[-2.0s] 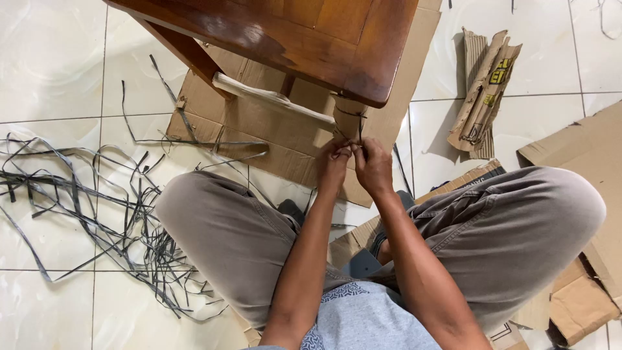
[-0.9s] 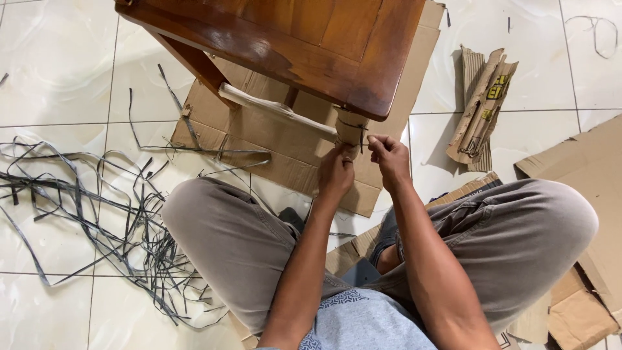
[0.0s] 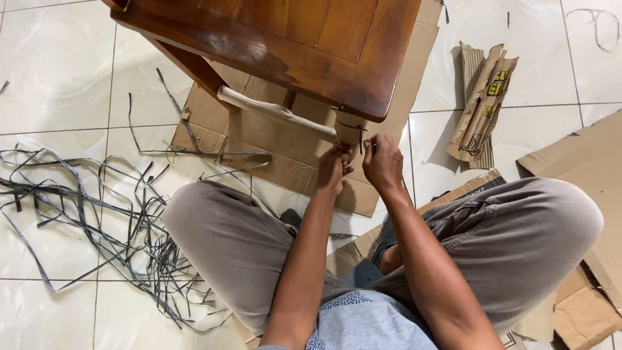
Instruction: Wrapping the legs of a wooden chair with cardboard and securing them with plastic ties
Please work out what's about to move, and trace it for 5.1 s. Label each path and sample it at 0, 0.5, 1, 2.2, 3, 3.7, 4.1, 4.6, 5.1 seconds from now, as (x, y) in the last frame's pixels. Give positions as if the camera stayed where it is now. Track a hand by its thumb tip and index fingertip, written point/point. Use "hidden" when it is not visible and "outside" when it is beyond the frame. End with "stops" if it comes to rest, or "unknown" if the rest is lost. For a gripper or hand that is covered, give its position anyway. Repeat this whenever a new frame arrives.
left hand: (346, 159)/(349, 151) (348, 160)/(357, 155) (346, 159)/(347, 161) (351, 147)/(348, 150) (352, 146)/(349, 147) (349, 147)/(352, 151) (346, 151)/(358, 149) (351, 151)/(355, 156) (354, 147)/(351, 149)
right hand: (368, 144)/(369, 145) (367, 140)/(368, 141) (363, 145)/(363, 144) (356, 151)/(352, 148) (362, 148)/(364, 146) (358, 148)/(356, 145) (360, 147)/(357, 144) stops

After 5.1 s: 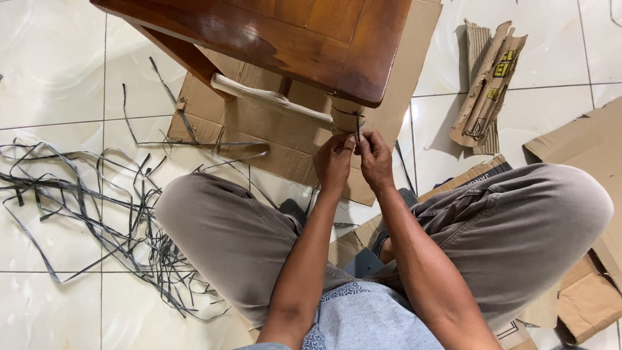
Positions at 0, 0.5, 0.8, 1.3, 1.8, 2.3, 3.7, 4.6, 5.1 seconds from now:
short black plastic tie: (355, 134) (355, 134) (355, 134) (354, 133) (355, 134) (355, 133) (336, 136) stops
left hand: (353, 139)/(349, 141) (349, 138)/(349, 141) (348, 138)/(345, 137) (346, 138)/(344, 135) (361, 142)/(359, 139) (357, 137)/(353, 136) (340, 169)/(342, 176) (310, 188)/(313, 187) (287, 209)/(290, 207)
right hand: (361, 135)/(356, 135) (358, 136)/(355, 136) (368, 134)/(367, 138) (374, 129)/(374, 141) (373, 134)/(372, 145) (372, 138)/(369, 149) (359, 167)/(357, 177) (313, 189)/(314, 193) (278, 209)/(281, 209)

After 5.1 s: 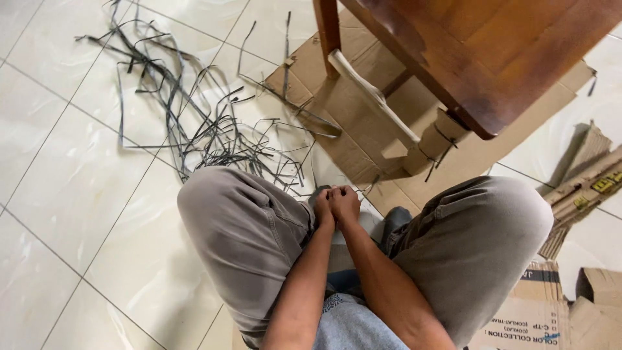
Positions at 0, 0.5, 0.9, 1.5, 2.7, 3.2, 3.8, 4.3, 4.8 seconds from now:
thin black plastic tie: hidden hidden hidden hidden hidden hidden (249, 184) (312, 183) (330, 189)
left hand: (334, 194)/(337, 195) (329, 191)/(332, 193) (325, 192)/(327, 193) (270, 185)/(271, 183) (256, 186)/(254, 183) (228, 196)/(223, 196) (249, 181)/(246, 181) (313, 189)/(312, 188) (343, 214)/(340, 213)
right hand: (334, 187)/(334, 190) (330, 188)/(333, 190) (327, 189)/(329, 192) (323, 190)/(326, 196) (318, 197)/(324, 202) (316, 203)/(321, 203) (315, 200)/(320, 201) (310, 172)/(310, 178) (316, 158)/(312, 160)

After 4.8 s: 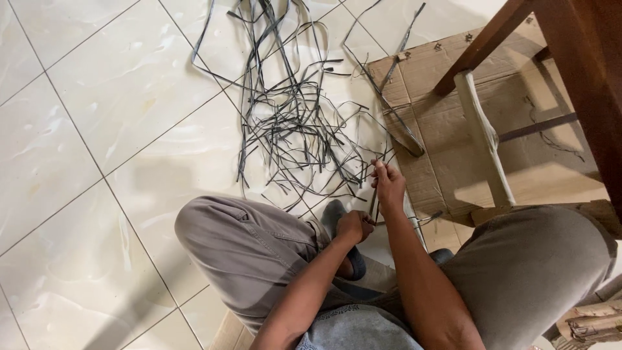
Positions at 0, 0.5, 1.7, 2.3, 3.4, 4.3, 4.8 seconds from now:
thin black plastic tie: (374, 197) (357, 177) (343, 173) (340, 165) (468, 217) (522, 241) (521, 230)
left hand: (374, 227)/(369, 222) (355, 183)/(354, 170) (325, 162)/(326, 163) (336, 152)/(336, 149) (485, 195)/(484, 192) (477, 191)/(469, 185) (470, 203)/(463, 201)
right hand: (379, 163)/(373, 162) (362, 169)/(357, 173) (383, 166)/(371, 168) (372, 171)/(390, 154) (464, 224)/(458, 227) (511, 255)/(504, 254) (517, 223)/(511, 225)

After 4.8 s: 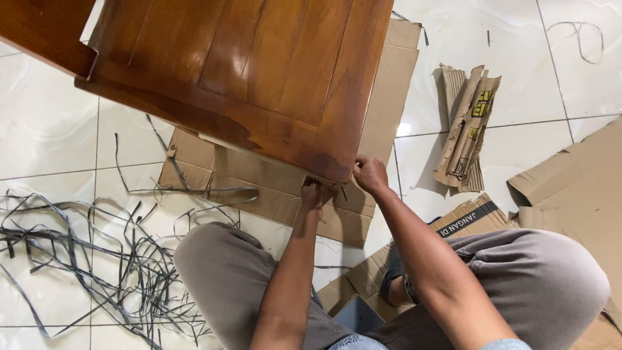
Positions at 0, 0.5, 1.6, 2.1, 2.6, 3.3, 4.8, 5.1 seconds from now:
thin black plastic tie: (358, 163) hidden (304, 184) (335, 190) (338, 202) (338, 202) (334, 201) (332, 203)
left hand: (321, 180)/(322, 180) (322, 186)/(321, 187) (313, 183)/(308, 182) (317, 198)/(313, 198) (333, 196)/(334, 195) (340, 194)/(339, 195) (328, 198)/(327, 200) (330, 200)/(328, 201)
right hand: (349, 164)/(351, 166) (348, 164)/(349, 162) (352, 175)/(356, 172) (353, 186)/(352, 191) (345, 199)/(345, 198) (338, 207)/(336, 208) stops

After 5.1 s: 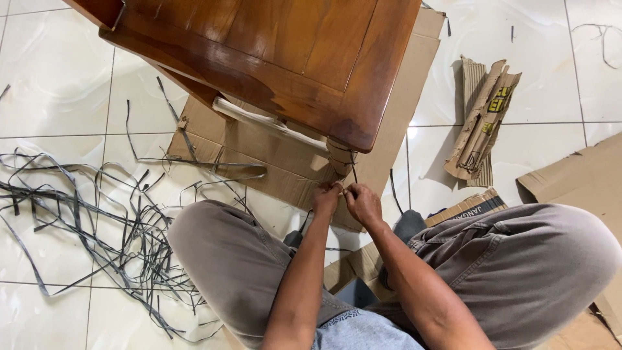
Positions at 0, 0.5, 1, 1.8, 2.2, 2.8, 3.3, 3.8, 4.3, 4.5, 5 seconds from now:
thin black plastic tie: (343, 190) (343, 186) (345, 183) (344, 181) (344, 184) (345, 182) (345, 181) (347, 176) (350, 172) stops
left hand: (342, 186)/(338, 187) (340, 185)/(337, 189) (342, 182)/(339, 184) (338, 189)/(338, 181) (340, 186)/(339, 182) (343, 185)/(341, 181) (342, 188)/(339, 183) (341, 176)/(337, 179) (338, 163)/(332, 167) (338, 178)/(337, 180) (338, 185)/(342, 179)
right hand: (346, 193)/(347, 193) (347, 190)/(346, 183) (349, 190)/(342, 183) (347, 185)/(350, 183) (346, 185)/(348, 186) (348, 184)/(349, 181) (349, 186)/(346, 183) (355, 179)/(354, 174) (361, 172)/(368, 169) (360, 168)/(366, 168) (355, 169)/(358, 171)

